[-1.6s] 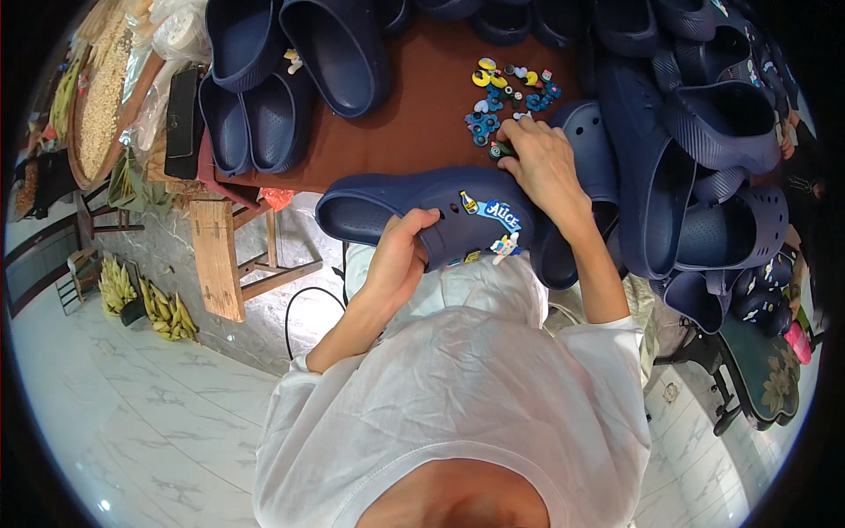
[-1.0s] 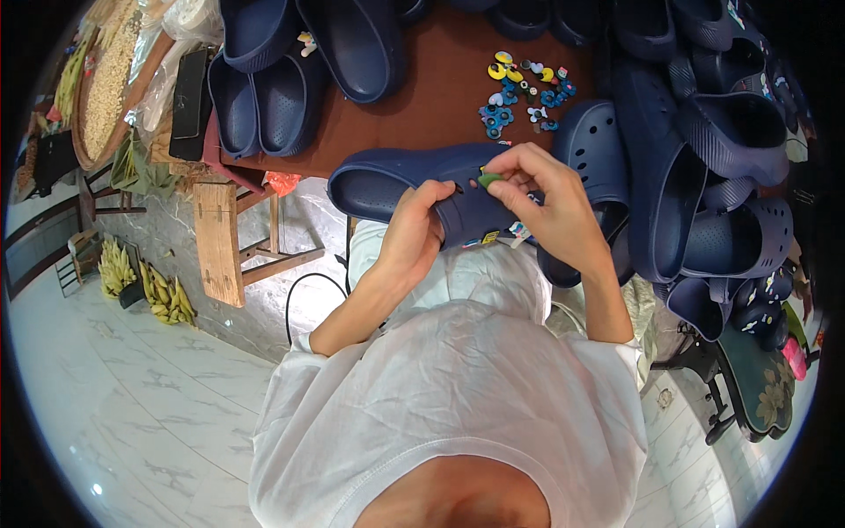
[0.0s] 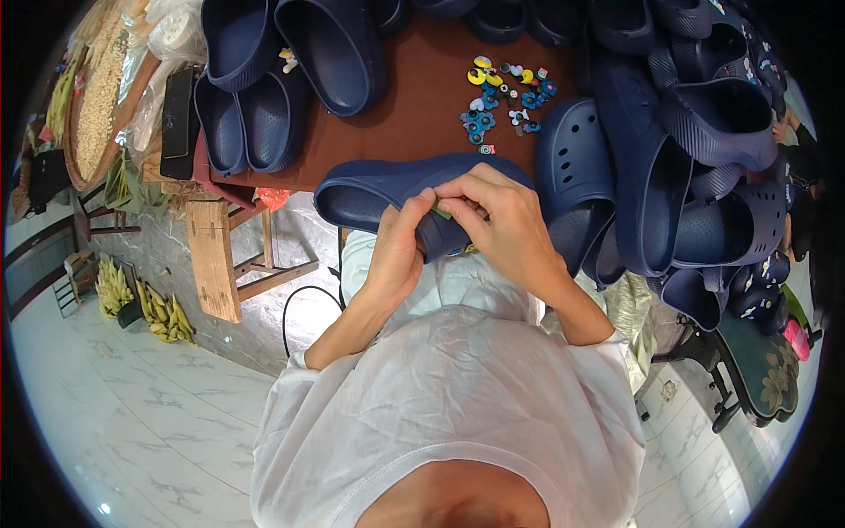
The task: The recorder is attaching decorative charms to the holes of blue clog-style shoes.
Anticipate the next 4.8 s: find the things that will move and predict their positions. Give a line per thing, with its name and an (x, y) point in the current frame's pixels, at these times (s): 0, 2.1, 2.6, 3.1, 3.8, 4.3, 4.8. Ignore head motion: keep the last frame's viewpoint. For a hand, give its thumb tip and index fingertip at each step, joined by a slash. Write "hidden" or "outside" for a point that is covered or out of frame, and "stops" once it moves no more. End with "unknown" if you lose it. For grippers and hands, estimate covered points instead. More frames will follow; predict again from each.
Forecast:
green charm: (444, 211) (432, 200) (435, 200) (438, 195) (443, 198) stops
small round red and white charm: hidden hidden hidden (496, 157) (462, 200) stops
left hand: (427, 192)/(450, 195) (440, 204)/(436, 190) (443, 203)/(440, 188) (457, 202)/(448, 181) (454, 214)/(448, 186) (459, 210)/(451, 184) (461, 210)/(453, 186)
right hand: (447, 203)/(446, 196) (526, 129)/(531, 118) (530, 126)/(530, 109) (501, 166)/(501, 152) (465, 196)/(466, 187) (457, 192)/(464, 183) (461, 197)/(470, 189)

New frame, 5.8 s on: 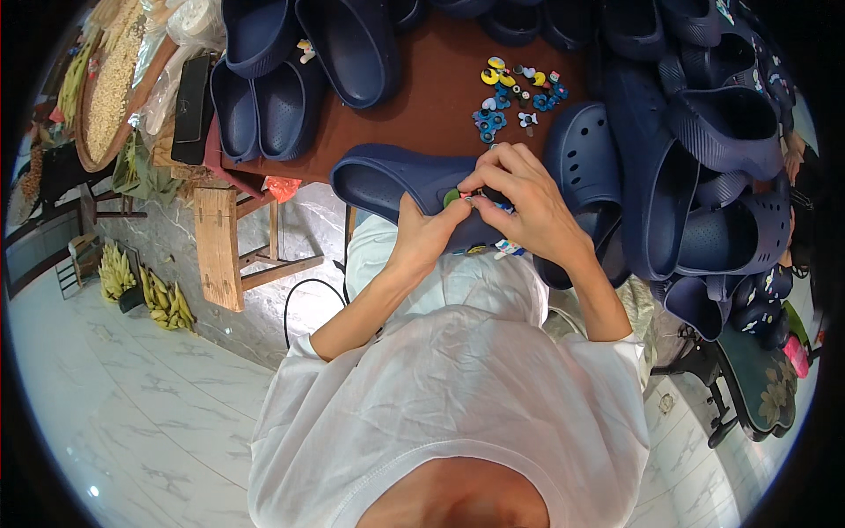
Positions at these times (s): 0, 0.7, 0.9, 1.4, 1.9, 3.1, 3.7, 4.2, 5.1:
navy clog with Alice charm: (436, 190) (436, 192) (434, 195) (425, 163) (452, 115) (206, 68) (207, 60) (201, 65) (201, 65)
green charm: (452, 197) (454, 191) (451, 189) (416, 146) (431, 90) hidden hidden hidden hidden
small round red and white charm: (466, 195) (470, 193) (467, 190) (434, 141) (453, 77) hidden hidden hidden hidden
navy clog: (727, 132) (727, 132) (727, 132) (727, 132) (727, 132) (727, 132) (727, 132) (732, 128) (443, 138)
left hand: (469, 205)/(465, 183) (441, 194)/(452, 181) (440, 193)/(448, 178) (406, 152)/(426, 141) (463, 182)/(459, 122) (198, 101)/(188, 94) (213, 121)/(194, 116) (293, 139)/(285, 123) (423, 177)/(400, 147)
right hand: (480, 200)/(471, 188) (476, 204)/(474, 179) (476, 199)/(475, 172) (551, 159)/(568, 126) (597, 106)/(564, 88) (529, 160)/(522, 148) (685, 176)/(726, 147) (682, 167)/(714, 147) (453, 263)/(441, 254)

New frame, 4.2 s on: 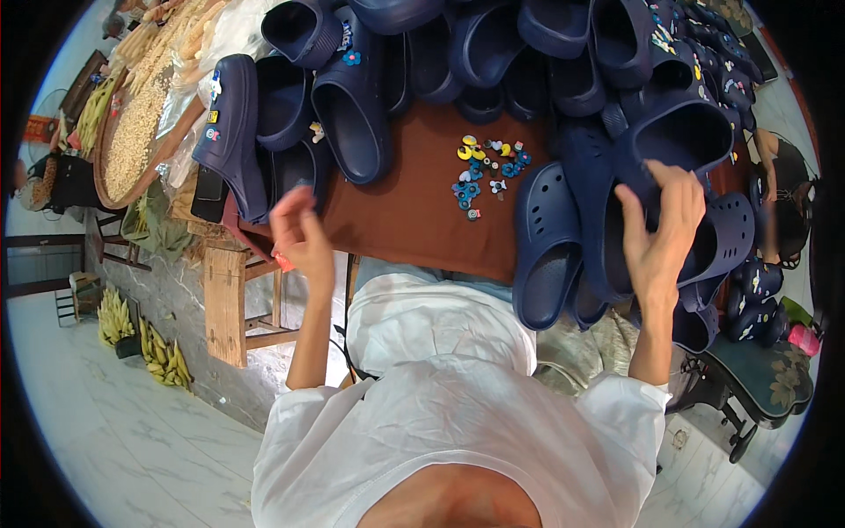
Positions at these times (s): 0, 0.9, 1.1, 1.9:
navy clog: (671, 148) (428, 208) stops
left hand: (306, 206)/(300, 192) (413, 242)/(393, 217) (406, 243)/(391, 222) (397, 237)/(388, 220)
right hand: (620, 194)/(640, 166) (441, 313)/(430, 306) (458, 268)/(453, 251) (466, 201)/(463, 154)

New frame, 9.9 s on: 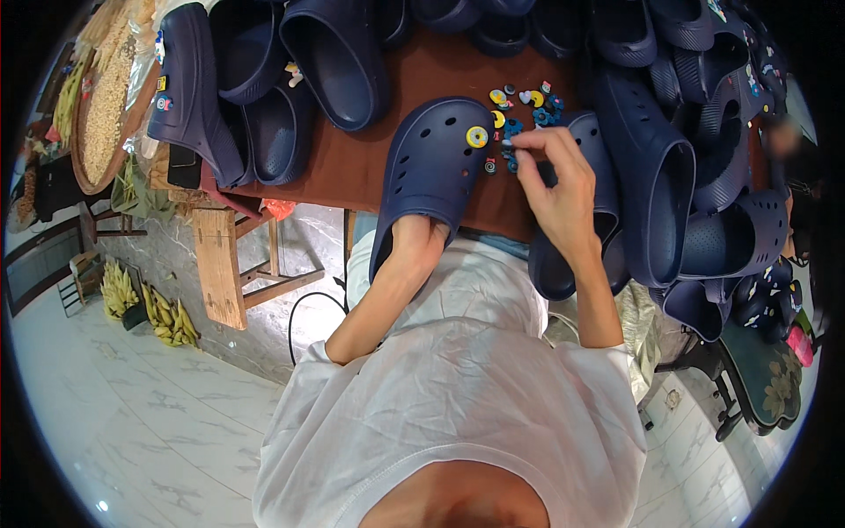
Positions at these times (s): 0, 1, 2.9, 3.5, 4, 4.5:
yellow ring charm: (477, 136) (490, 136) (504, 147) (498, 151) hidden hidden
black game controller charm: (508, 143) (484, 165) (491, 172) (484, 172) (485, 175) (488, 179)
left hand: (418, 171)/(428, 159) (424, 175)/(438, 165) (422, 205)/(436, 194) (429, 205)/(450, 189) unknown
right hand: (521, 155)/(518, 143) (496, 188)/(489, 176) (493, 170)/(503, 181) (489, 168)/(481, 145) (491, 170)/(485, 146) (499, 176)/(486, 149)

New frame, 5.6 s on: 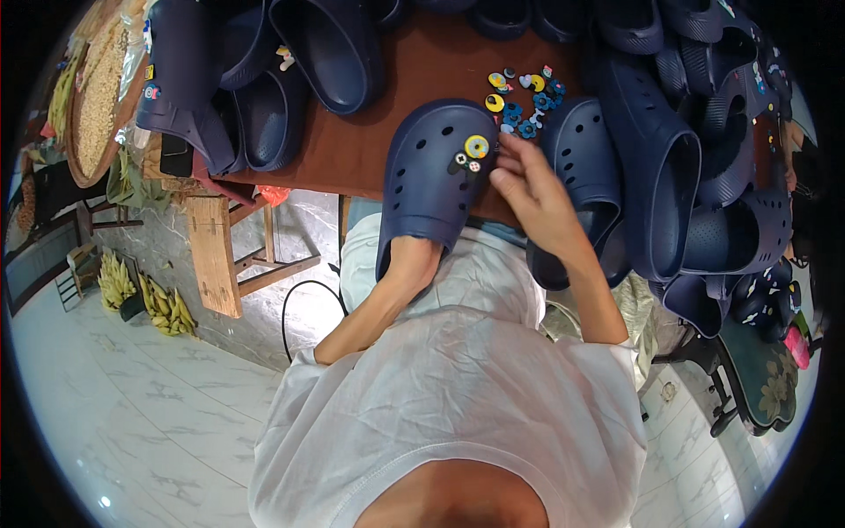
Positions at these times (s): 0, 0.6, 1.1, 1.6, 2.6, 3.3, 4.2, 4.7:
left hand: (427, 200)/(430, 180) (429, 196)/(432, 173) (442, 229)/(446, 203) (438, 228)/(434, 203) (413, 199)/(423, 175) (422, 196)/(428, 172) (424, 210)/(433, 187) (429, 213)/(441, 188)
right hand: (494, 170)/(500, 139) (510, 138)/(513, 127) (480, 161)/(479, 165) (474, 169)/(483, 160) (526, 147)/(526, 135) (469, 176)/(477, 160) (490, 159)/(488, 138) (500, 157)/(490, 138)

